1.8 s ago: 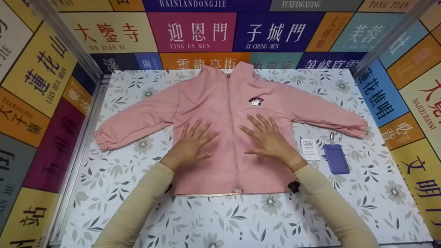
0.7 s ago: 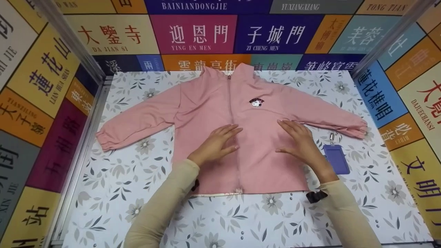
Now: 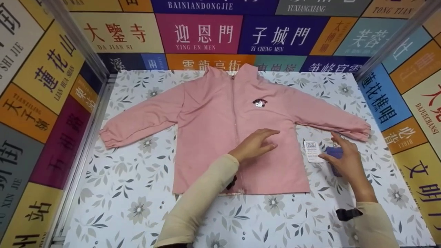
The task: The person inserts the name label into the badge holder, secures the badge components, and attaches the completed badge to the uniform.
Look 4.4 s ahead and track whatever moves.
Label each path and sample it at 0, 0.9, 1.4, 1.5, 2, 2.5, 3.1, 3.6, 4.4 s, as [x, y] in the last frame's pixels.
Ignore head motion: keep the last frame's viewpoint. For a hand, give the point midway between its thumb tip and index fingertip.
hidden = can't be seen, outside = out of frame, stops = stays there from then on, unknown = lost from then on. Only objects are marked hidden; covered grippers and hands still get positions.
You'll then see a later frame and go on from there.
blue badge holder frame with clear window: [334, 154] [334, 154] [338, 160] stops
blue badge holder back cover: [334, 154] [334, 154] [338, 160] stops
left hand: [282, 136] [314, 149] [320, 157] [321, 157] [323, 160] [322, 160] [319, 159] [317, 158] [305, 153]
right hand: [329, 141] [348, 160] [349, 170] [350, 170] [350, 170] [350, 172] [354, 172] [354, 172] [349, 172]

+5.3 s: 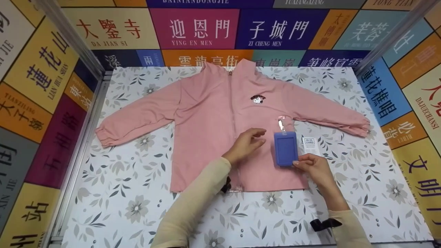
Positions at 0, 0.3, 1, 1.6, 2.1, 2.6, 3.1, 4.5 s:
blue badge holder frame with clear window: [286, 149] [271, 147] [249, 144] [246, 145] [243, 144] [241, 140] [239, 137] [240, 131]
blue badge holder back cover: [286, 149] [271, 147] [249, 144] [246, 145] [243, 144] [241, 140] [239, 137] hidden
metal badge clip with clear strap: [281, 125] [266, 122] [242, 120] [239, 120] [237, 118] [237, 117] [240, 121] [253, 124]
left hand: [269, 132] [261, 130] [244, 130] [240, 130] stops
right hand: [298, 159] [285, 157] [264, 153] [260, 153] [258, 152] [261, 145] [257, 130] [254, 124]

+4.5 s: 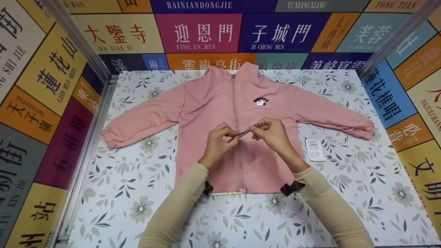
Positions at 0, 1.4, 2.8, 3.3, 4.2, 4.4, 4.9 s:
blue badge holder frame with clear window: [243, 133] [237, 139] [237, 139] [236, 139] [236, 140] [237, 137] [239, 137]
left hand: [242, 132] [246, 127] [247, 126] [246, 125] [244, 123] [243, 122] [242, 126]

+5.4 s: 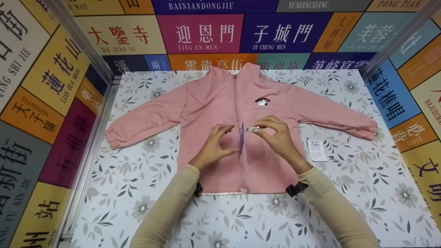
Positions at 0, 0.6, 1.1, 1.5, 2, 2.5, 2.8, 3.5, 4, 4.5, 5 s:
blue badge holder frame with clear window: [241, 139] [238, 137] [235, 137] [235, 137] [234, 137] [234, 136] [234, 136] [234, 146] [235, 147] stops
blue badge holder back cover: hidden [238, 137] [235, 137] [235, 137] [234, 137] [234, 136] [234, 136] [234, 146] [235, 147] stops
metal badge clip with clear strap: [255, 128] [256, 127] [263, 130] [264, 131] [264, 133] [264, 134] [265, 133] [267, 123] stops
left hand: [242, 134] [241, 141] [228, 137] [227, 136] [226, 135] [226, 134] [225, 135] [225, 143] [227, 146] stops
right hand: [257, 126] [258, 125] [266, 127] [266, 128] [266, 130] [266, 132] [268, 130] [271, 119] stops

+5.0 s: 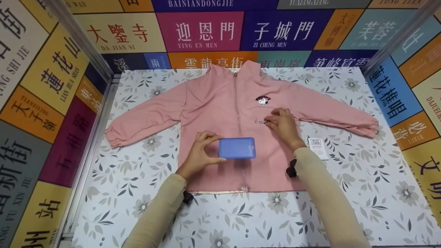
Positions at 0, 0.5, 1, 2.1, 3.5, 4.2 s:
right hand: [269, 117] [270, 117] [264, 115] [252, 143] stops

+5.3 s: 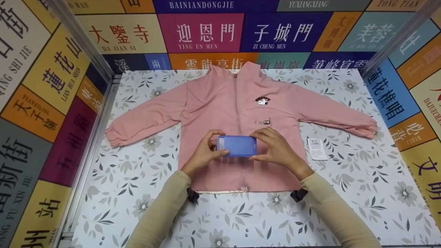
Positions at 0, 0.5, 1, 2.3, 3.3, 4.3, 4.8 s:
blue badge holder frame with clear window: [235, 146] [236, 145] [236, 144] [235, 145] [225, 143] stops
blue badge holder back cover: [240, 146] [242, 144] [242, 143] [244, 144] [257, 140] [263, 135] [263, 136]
left hand: [231, 140] [231, 141] [230, 141] [230, 142] [220, 140] stops
right hand: [254, 144] [255, 142] [256, 142] [259, 143] [272, 137] [277, 132] [276, 134]

